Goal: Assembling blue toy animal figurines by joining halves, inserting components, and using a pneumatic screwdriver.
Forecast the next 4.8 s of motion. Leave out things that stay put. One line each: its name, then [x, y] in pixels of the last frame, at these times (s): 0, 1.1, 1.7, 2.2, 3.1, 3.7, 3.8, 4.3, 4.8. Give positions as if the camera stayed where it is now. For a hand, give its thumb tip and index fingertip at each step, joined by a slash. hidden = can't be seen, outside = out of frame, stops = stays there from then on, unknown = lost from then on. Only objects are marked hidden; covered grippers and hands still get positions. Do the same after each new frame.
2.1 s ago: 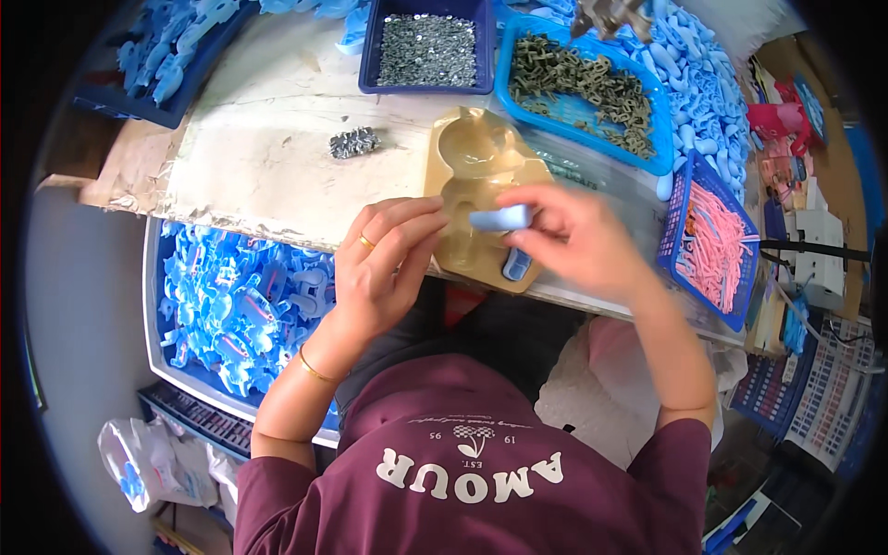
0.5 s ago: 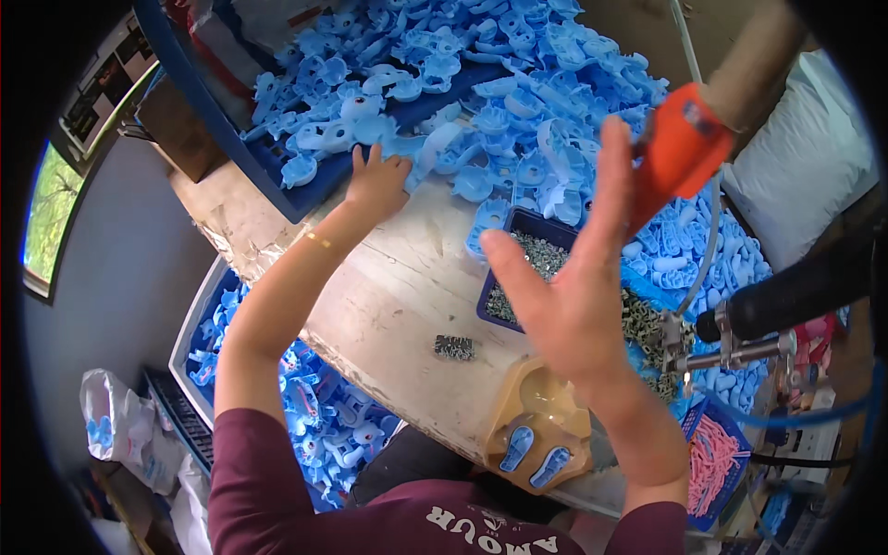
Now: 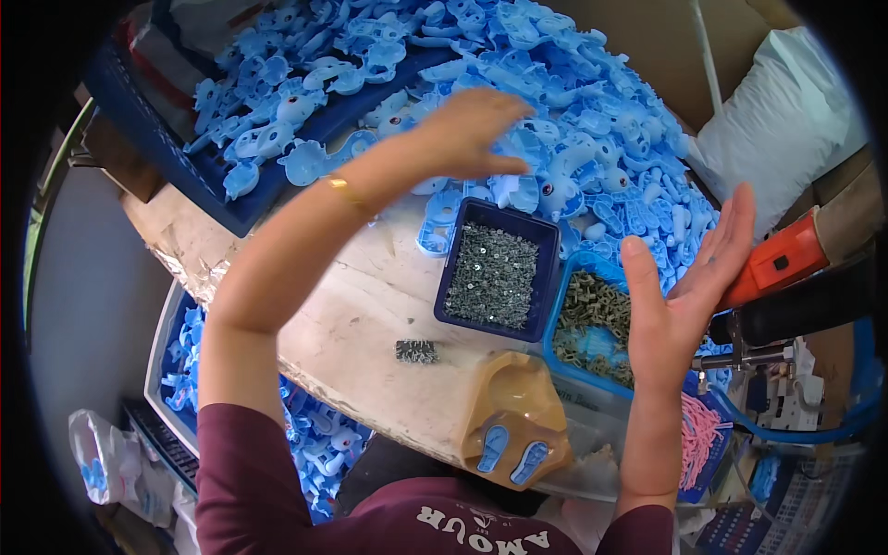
orange electric screwdriver: [770, 264] [789, 288] [799, 292] [788, 294] [791, 301] [793, 306] [802, 313] [794, 310] [790, 320]
black and steel pneumatic screwdriver: [798, 314] [812, 334] [806, 334] [807, 328] [808, 337] [808, 342] [812, 350] [803, 341] [803, 361]
blue toy body half with eye: hidden hidden hidden hidden [372, 119] [353, 130] stops
left hand: [514, 179]/[523, 111] [388, 86]/[374, 68] [366, 98]/[366, 75] [538, 164]/[567, 124] [353, 142]/[365, 111] [529, 78]/[523, 28] [521, 80]/[519, 27] [482, 61]/[502, 33] [417, 33]/[448, 18]
right hand: [629, 238]/[739, 188] [676, 257]/[759, 216] [684, 262]/[762, 223] [667, 267]/[754, 224] unknown

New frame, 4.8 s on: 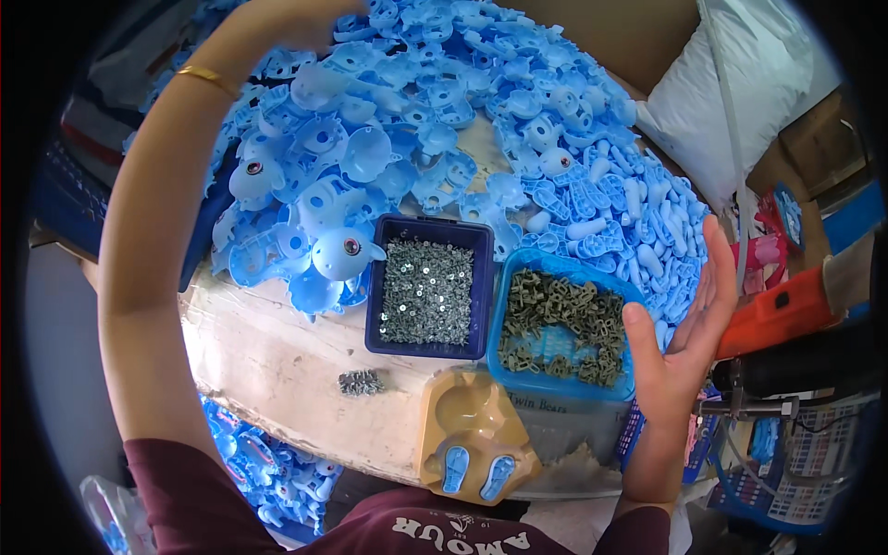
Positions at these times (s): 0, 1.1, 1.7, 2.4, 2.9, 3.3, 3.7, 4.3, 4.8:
orange electric screwdriver: [774, 315] [778, 319] [777, 322] [777, 307] [768, 313] [761, 311] [762, 283] [762, 265] [737, 270]
black and steel pneumatic screwdriver: [791, 372] [798, 376] [806, 378] [800, 367] [799, 358] [796, 338] [797, 330] [790, 324] [782, 318]
bunch of blue toy body halves: hidden [570, 147] [570, 147] [578, 156] [492, 121] [291, 152] stops
left hand: [331, 45]/[363, 23] [490, 151]/[516, 136] [573, 140]/[526, 116] [580, 150]/[541, 135] [529, 84]/[495, 92] [346, 89]/[318, 103] [226, 90]/[206, 87] [179, 117]/[183, 94] [223, 111]/[239, 91]
right hand: [634, 303]/[718, 234] [646, 306]/[729, 241] [634, 326]/[719, 248] [642, 319]/[723, 243] [634, 314]/[707, 240] [626, 301]/[686, 228] [627, 300]/[685, 222] [632, 288]/[685, 215] [591, 301]/[647, 216]

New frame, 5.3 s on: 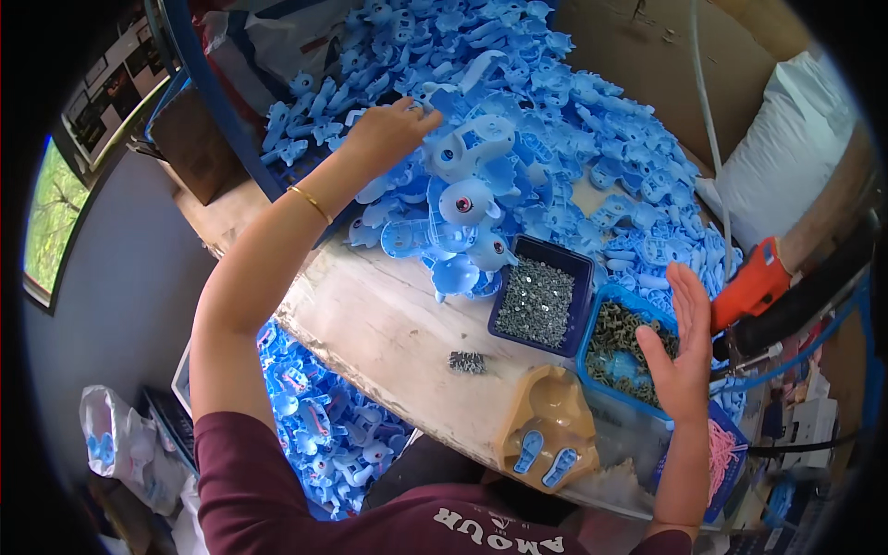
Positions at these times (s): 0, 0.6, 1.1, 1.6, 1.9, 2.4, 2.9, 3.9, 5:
blue toy animal body half: hidden [355, 115] [516, 356] [548, 466] [594, 428] [551, 431] stops
orange electric screwdriver: [752, 286] [728, 274] stops
black and steel pneumatic screwdriver: [791, 316] [678, 338] stops
left hand: [415, 138]/[428, 117] [321, 177]/[319, 169] [444, 370]/[447, 357] [508, 437]/[529, 431] [515, 402]/[534, 376] [526, 437]/[550, 414] [539, 463]/[566, 423] stops
right hand: [645, 331]/[681, 267] [595, 300]/[650, 227] [605, 322]/[592, 276] [585, 466]/[587, 454] [627, 439]/[631, 432] [574, 454]/[597, 424] [563, 471]/[586, 435] [644, 339]/[655, 328] [624, 340]/[626, 329]

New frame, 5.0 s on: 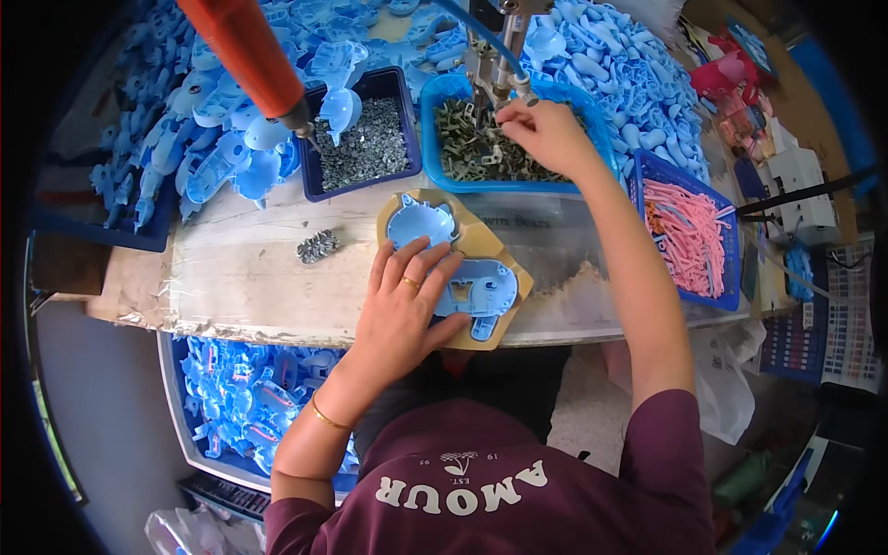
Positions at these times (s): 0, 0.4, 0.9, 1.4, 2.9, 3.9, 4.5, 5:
small olive plastic clip: [499, 122] [546, 140] [532, 209] [485, 254] [472, 288] [437, 309] [417, 295] hidden
pink plastic lever with ring end: hidden hidden hidden hidden [487, 268] [466, 291] [435, 289] [447, 284]
left hand: [463, 317]/[459, 257] [460, 303]/[460, 245] [500, 224]/[494, 208] [436, 227]/[447, 234] [463, 258]/[468, 262] [458, 268]/[458, 279] [381, 239]/[390, 231] [433, 311]/[433, 286]
right hand: [504, 131]/[502, 120] [546, 123]/[535, 112] [516, 199]/[496, 183] [712, 212]/[717, 205] [511, 288]/[506, 266] [478, 297]/[474, 281] [449, 288]/[451, 278] [458, 282]/[459, 274]

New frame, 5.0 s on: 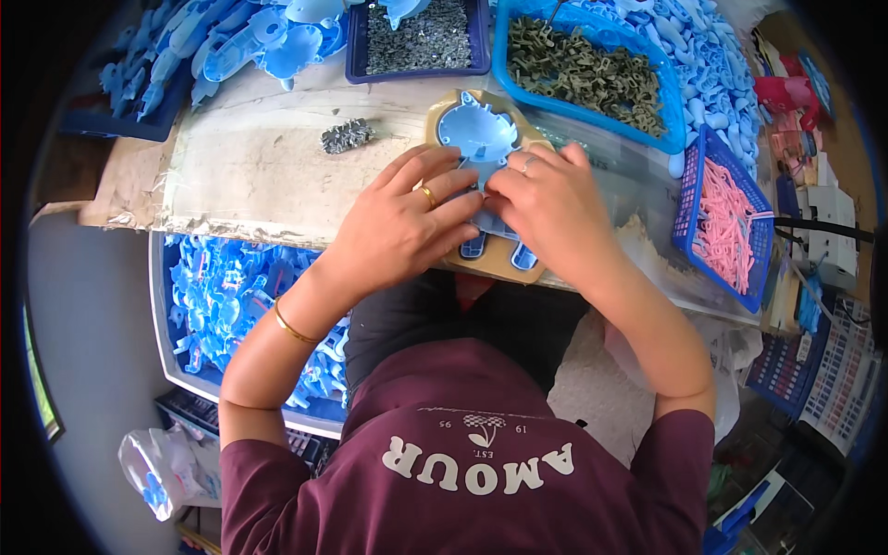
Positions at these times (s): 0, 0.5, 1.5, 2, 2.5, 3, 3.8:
pink plastic lever with ring end: [494, 199] [508, 196] [531, 209] stops
orange electric screwdriver: hidden hidden outside outside [674, 47] [670, 71] [660, 91]
left hand: [468, 227]/[474, 199] [461, 224]/[478, 195] [421, 63]/[409, 54] [421, 55]/[416, 51] [521, 203]/[524, 185] [532, 227]/[523, 195] [519, 235]/[518, 206]
right hand: [499, 202]/[504, 193] [536, 208]/[543, 205] outside outside [544, 53]/[547, 7] [540, 96]/[550, 47] [563, 118]/[568, 101]

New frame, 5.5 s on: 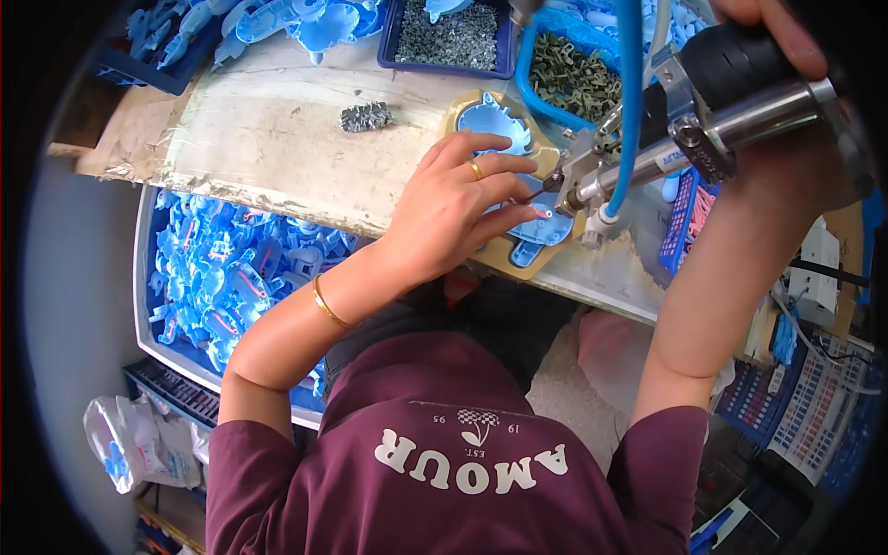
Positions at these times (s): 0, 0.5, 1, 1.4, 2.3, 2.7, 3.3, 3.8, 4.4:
small blue toy leg piece: [524, 253] [524, 253] [524, 253] [524, 253] [507, 269] hidden hidden hidden hidden
blue toy animal body half: [520, 183] [520, 183] [520, 183] [520, 183] [507, 195] hidden hidden hidden hidden
pink plastic lever with ring end: [538, 212] [538, 212] [538, 212] [538, 212] [503, 209] hidden hidden hidden hidden
black and steel pneumatic screwdriver: hidden [700, 117] [696, 113] [651, 89] [658, 52] [658, 52] [658, 52] [658, 52] hidden
small blue toy leg piece: hidden hidden hidden hidden hidden [684, 116] [637, 168] [546, 215] [531, 222]
small blue toy leg piece: hidden hidden hidden hidden hidden hidden hidden [740, 160] [629, 159]
left hand: [523, 214]/[520, 196] [511, 212]/[508, 194] [514, 211]/[508, 194] [505, 232]/[491, 162] [444, 248]/[437, 224] [185, 307]/[172, 270] [532, 261]/[586, 222] [516, 252]/[556, 224] [510, 276]/[533, 241]

